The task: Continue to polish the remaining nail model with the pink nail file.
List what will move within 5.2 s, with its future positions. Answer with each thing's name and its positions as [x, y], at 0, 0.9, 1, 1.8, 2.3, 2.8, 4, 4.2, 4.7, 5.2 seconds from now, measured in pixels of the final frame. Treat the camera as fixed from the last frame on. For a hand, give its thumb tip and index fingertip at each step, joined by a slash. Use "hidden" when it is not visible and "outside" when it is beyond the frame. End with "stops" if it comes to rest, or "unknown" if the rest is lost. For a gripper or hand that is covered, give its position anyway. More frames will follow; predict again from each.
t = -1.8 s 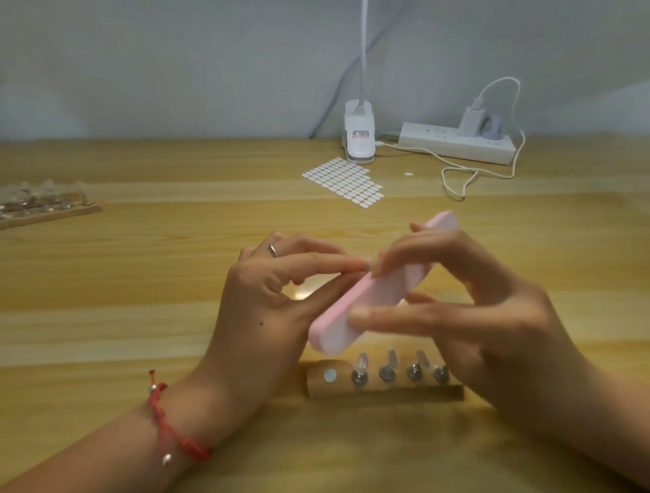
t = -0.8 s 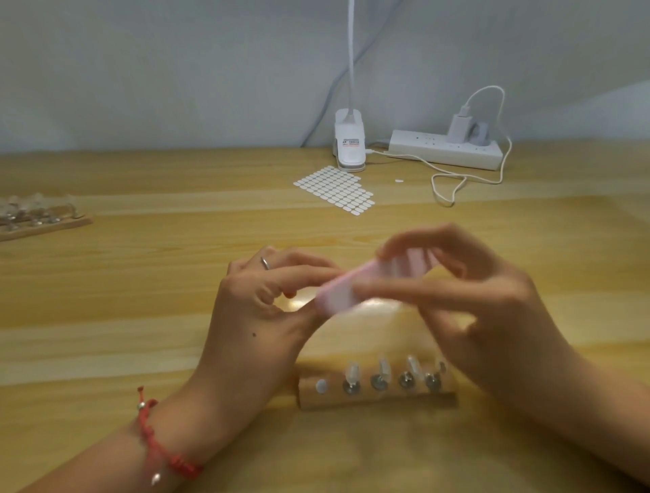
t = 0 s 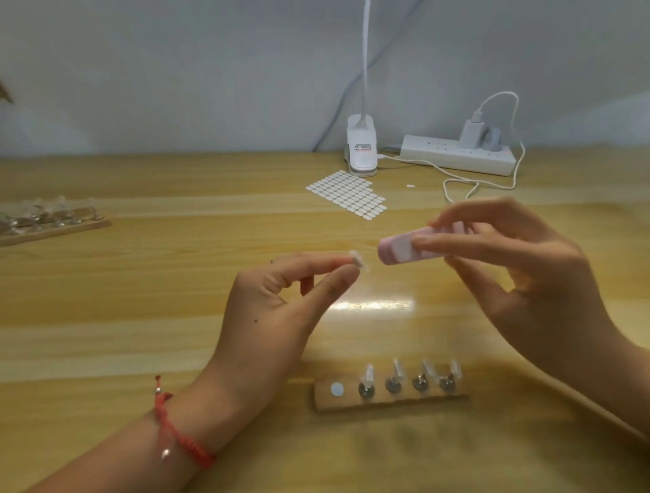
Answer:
pink nail file: [427, 242] [398, 289] [433, 239] [415, 259] [391, 299] [393, 298] [377, 329] [416, 271] [436, 239] [483, 201]
translucent false nail tip: [357, 260] hidden hidden hidden hidden hidden hidden hidden hidden [363, 280]
left hand: [360, 274]/[365, 264] [385, 307]/[397, 322] [379, 302]/[389, 328] [386, 322]/[391, 320] [377, 313]/[387, 319] [371, 306]/[381, 314] [374, 307]/[392, 320] [381, 320]/[386, 326] [372, 305]/[387, 319] [354, 287]/[378, 293]
right hand: [439, 252]/[423, 225] [393, 313]/[366, 311] [429, 261]/[396, 260] [419, 277]/[386, 276] [393, 321]/[359, 320] [392, 315]/[358, 318] [379, 349]/[346, 359] [425, 277]/[385, 278] [446, 249]/[411, 235] [494, 213]/[524, 126]

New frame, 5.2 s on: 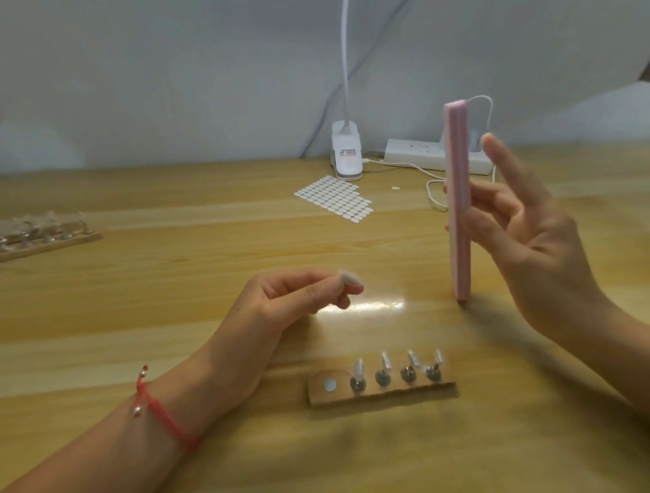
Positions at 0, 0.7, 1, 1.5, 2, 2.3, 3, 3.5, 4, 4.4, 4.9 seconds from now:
pink nail file: [458, 200] [413, 269] [434, 234] [398, 274] [390, 275] [439, 193] [457, 255] [456, 284] [461, 261] [455, 269] [463, 277]
translucent false nail tip: [349, 278] [343, 268] [363, 287] [367, 286] [362, 280] [359, 276] [403, 317] [402, 319] [393, 316] [395, 323] [404, 327]
left hand: [340, 285]/[364, 290] [358, 293]/[356, 272] [364, 311]/[373, 289] [368, 315]/[380, 294] [356, 304]/[376, 291] [358, 292]/[369, 276] [387, 314]/[352, 311] [386, 312]/[347, 333] [379, 310]/[341, 326] [381, 313]/[347, 332] [403, 320]/[348, 331]
right hand: [468, 211]/[491, 130] [439, 257]/[395, 254] [449, 231]/[403, 232] [414, 257]/[366, 268] [409, 260]/[360, 264] [468, 224]/[439, 177] [405, 333]/[391, 281] [422, 325]/[406, 284] [406, 322]/[412, 296] [401, 330]/[407, 304] [399, 340]/[380, 282]

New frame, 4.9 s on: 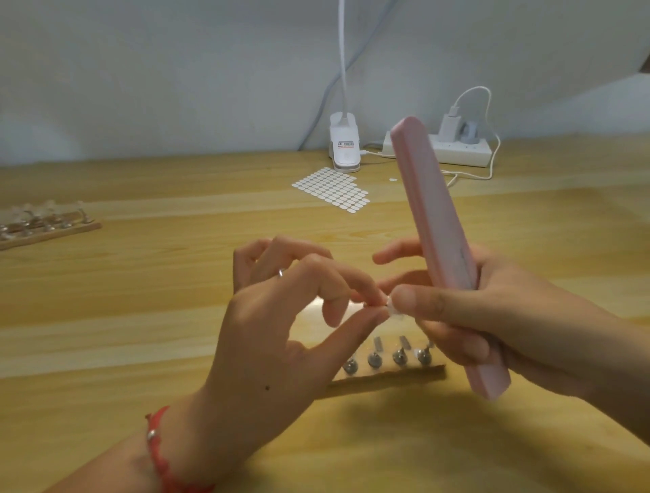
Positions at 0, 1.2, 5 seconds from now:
pink nail file: [449, 256] [457, 178] [365, 267]
translucent false nail tip: [392, 305] [351, 259] [345, 279]
left hand: [391, 299]/[337, 308] [348, 276]/[360, 272] [337, 281]/[348, 277]
right hand: [386, 316]/[370, 264] [455, 198]/[435, 161] [357, 285]/[326, 286]

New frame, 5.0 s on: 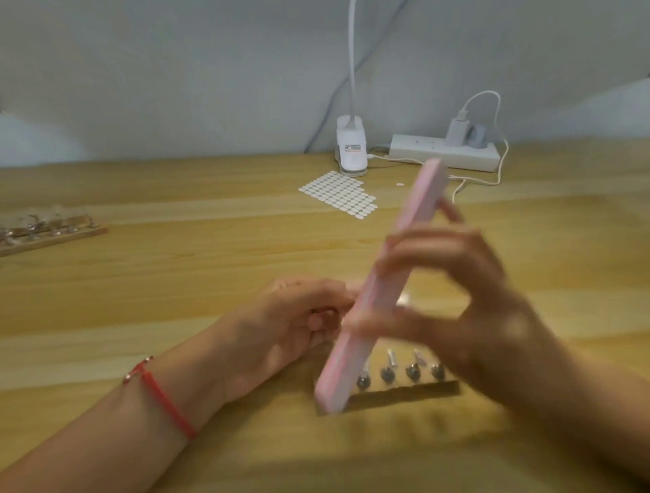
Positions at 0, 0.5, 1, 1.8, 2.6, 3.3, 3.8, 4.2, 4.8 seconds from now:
pink nail file: [383, 285] [389, 276] [395, 269] hidden hidden hidden hidden hidden hidden
translucent false nail tip: [353, 287] [354, 284] [313, 245] [313, 245] [307, 232] [340, 264] [347, 278] [355, 294] [369, 316]
small metal nail stand: hidden hidden hidden [317, 259] [299, 244] [335, 270] [342, 283] hidden hidden
left hand: [348, 292]/[359, 288] [349, 290]/[363, 290] [371, 300]/[377, 306] [311, 261]/[328, 261] [300, 246]/[310, 242] [336, 276]/[345, 264] [346, 283]/[355, 272] [358, 303]/[366, 294] [379, 324]/[382, 317]

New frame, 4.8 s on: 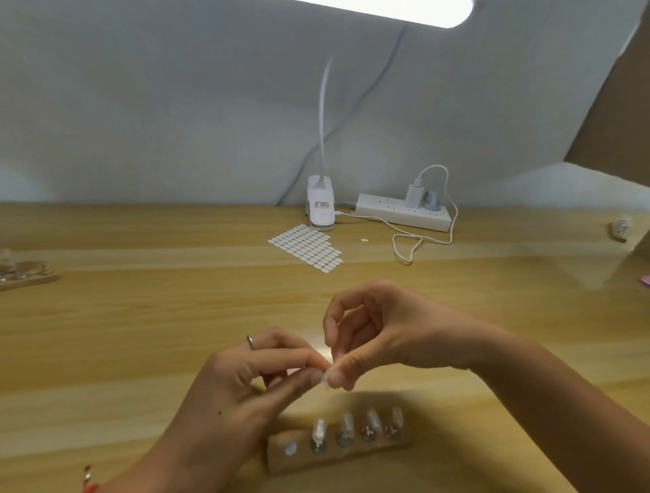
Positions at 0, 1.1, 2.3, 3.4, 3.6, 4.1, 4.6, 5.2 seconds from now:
pink nail file: hidden [432, 324] [432, 324] [432, 324] [416, 299] [392, 284] [356, 316] [369, 287]
translucent false nail tip: [326, 376] hidden hidden [283, 327] [285, 321] [318, 335] hidden hidden
small metal nail stand: hidden hidden hidden [281, 334] [283, 327] [317, 343] hidden hidden
left hand: [335, 386]/[338, 378] [314, 343]/[308, 349] [307, 361]/[305, 363] [296, 340]/[299, 330] [290, 332]/[301, 319] [323, 349]/[327, 335] [323, 370]/[336, 366] [327, 375]/[335, 367]
right hand: [329, 381]/[324, 347] [290, 348]/[291, 308] [292, 370]/[271, 309] [385, 314]/[373, 270] [410, 307]/[391, 265] [379, 316]/[364, 304] [345, 354]/[328, 354] [358, 326]/[335, 324]

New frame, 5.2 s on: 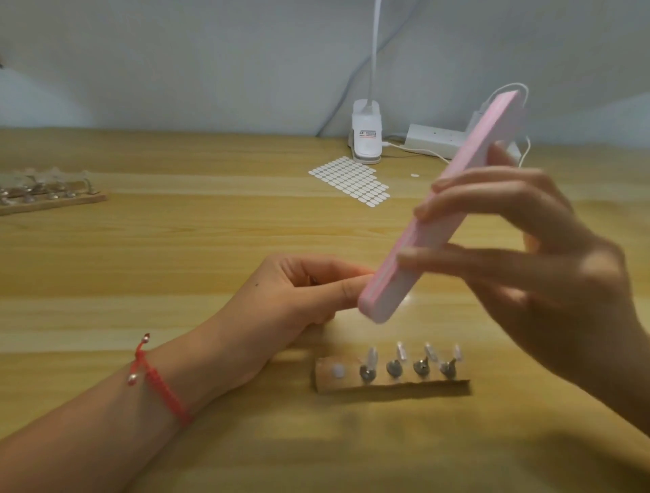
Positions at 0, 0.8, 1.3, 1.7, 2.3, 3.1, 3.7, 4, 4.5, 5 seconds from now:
pink nail file: [442, 206] [433, 221] [434, 221] [376, 300] [390, 274] [432, 232] [398, 262] [413, 237] [500, 184] [438, 218]
translucent false nail tip: hidden [372, 266] [372, 262] hidden hidden [368, 260] [369, 260] [371, 258] [362, 250] [371, 263]
small metal nail stand: hidden hidden hidden hidden hidden hidden hidden hidden [359, 257] [367, 270]
left hand: [386, 301]/[393, 294] [365, 285]/[386, 287] [365, 283]/[387, 283] [369, 285]/[389, 284] [384, 310]/[395, 296] [363, 281]/[374, 273] [368, 276]/[376, 265] [371, 276]/[378, 264] [366, 274]/[371, 261] [371, 286]/[380, 267]
right hand: [420, 255]/[394, 249] [412, 263]/[394, 252] [419, 257]/[398, 244] [380, 316]/[355, 328] [398, 298]/[364, 302] [429, 256]/[427, 228] [395, 287]/[370, 281] [408, 263]/[383, 258] [480, 210]/[479, 179] [420, 261]/[386, 253]

